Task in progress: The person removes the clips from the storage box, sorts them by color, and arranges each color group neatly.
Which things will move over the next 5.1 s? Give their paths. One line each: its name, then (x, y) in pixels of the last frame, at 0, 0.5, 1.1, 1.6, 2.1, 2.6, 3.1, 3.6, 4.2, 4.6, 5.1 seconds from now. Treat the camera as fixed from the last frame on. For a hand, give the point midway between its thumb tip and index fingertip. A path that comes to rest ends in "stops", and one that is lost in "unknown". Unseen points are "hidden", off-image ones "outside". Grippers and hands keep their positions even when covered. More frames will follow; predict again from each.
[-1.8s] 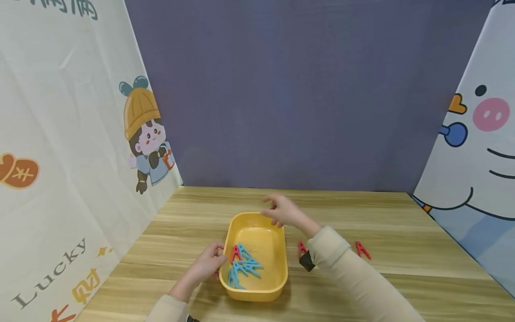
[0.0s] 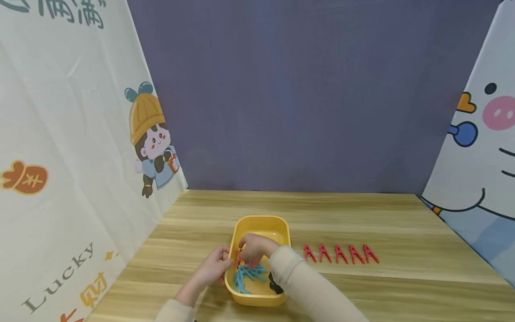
red clothespin: (240, 257) (238, 257) (238, 262) (241, 259) (246, 245) (254, 234) (267, 223) (283, 213) (302, 204) (315, 200) (331, 199)
right hand: (240, 256) (241, 266) (240, 271) (243, 263) (246, 247) (253, 233) (267, 220) (284, 209) (304, 200) (317, 195) (333, 194)

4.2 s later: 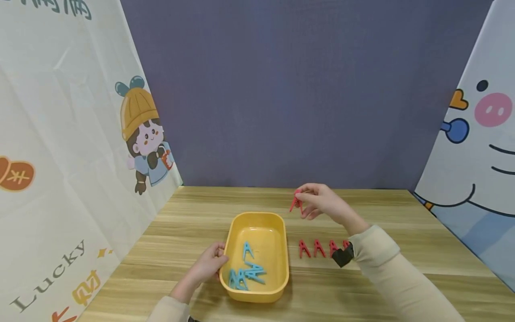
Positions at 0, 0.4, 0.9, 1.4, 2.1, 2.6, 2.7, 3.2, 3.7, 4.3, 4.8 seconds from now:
red clothespin: (296, 201) (310, 197) (325, 196) (342, 197) (360, 205) (369, 216) (371, 218) (375, 227) (377, 233) (378, 243) (377, 248)
right hand: (298, 197) (311, 192) (328, 191) (346, 191) (366, 201) (374, 213) (375, 216) (381, 226) (385, 234) (383, 245) (382, 248)

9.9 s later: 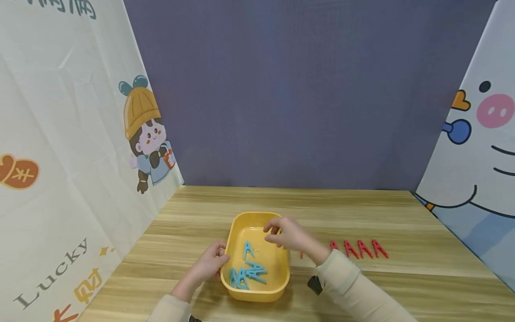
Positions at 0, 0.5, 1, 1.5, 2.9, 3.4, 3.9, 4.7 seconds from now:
blue clothespin: (254, 275) (254, 275) (254, 275) (255, 275) (265, 249) (273, 248) (280, 246) (291, 244)
right hand: (266, 238) (261, 250) (256, 265) (255, 277) (263, 245) (271, 241) (279, 241) (289, 240)

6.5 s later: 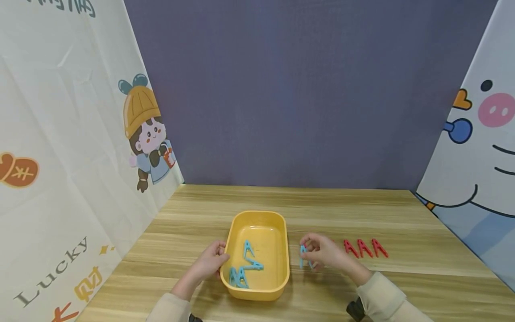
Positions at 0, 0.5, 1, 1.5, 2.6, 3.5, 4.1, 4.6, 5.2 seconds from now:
blue clothespin: (304, 256) (307, 267) (309, 270) (309, 274) stops
right hand: (303, 253) (305, 262) (307, 268) (308, 271) (310, 262) (305, 246) (302, 239) (298, 234) (293, 230)

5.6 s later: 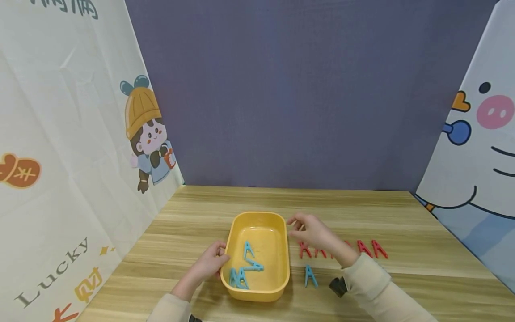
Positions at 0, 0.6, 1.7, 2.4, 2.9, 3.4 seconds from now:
right hand: (289, 231) (280, 235) (264, 246) (256, 257) (254, 265) (255, 269)

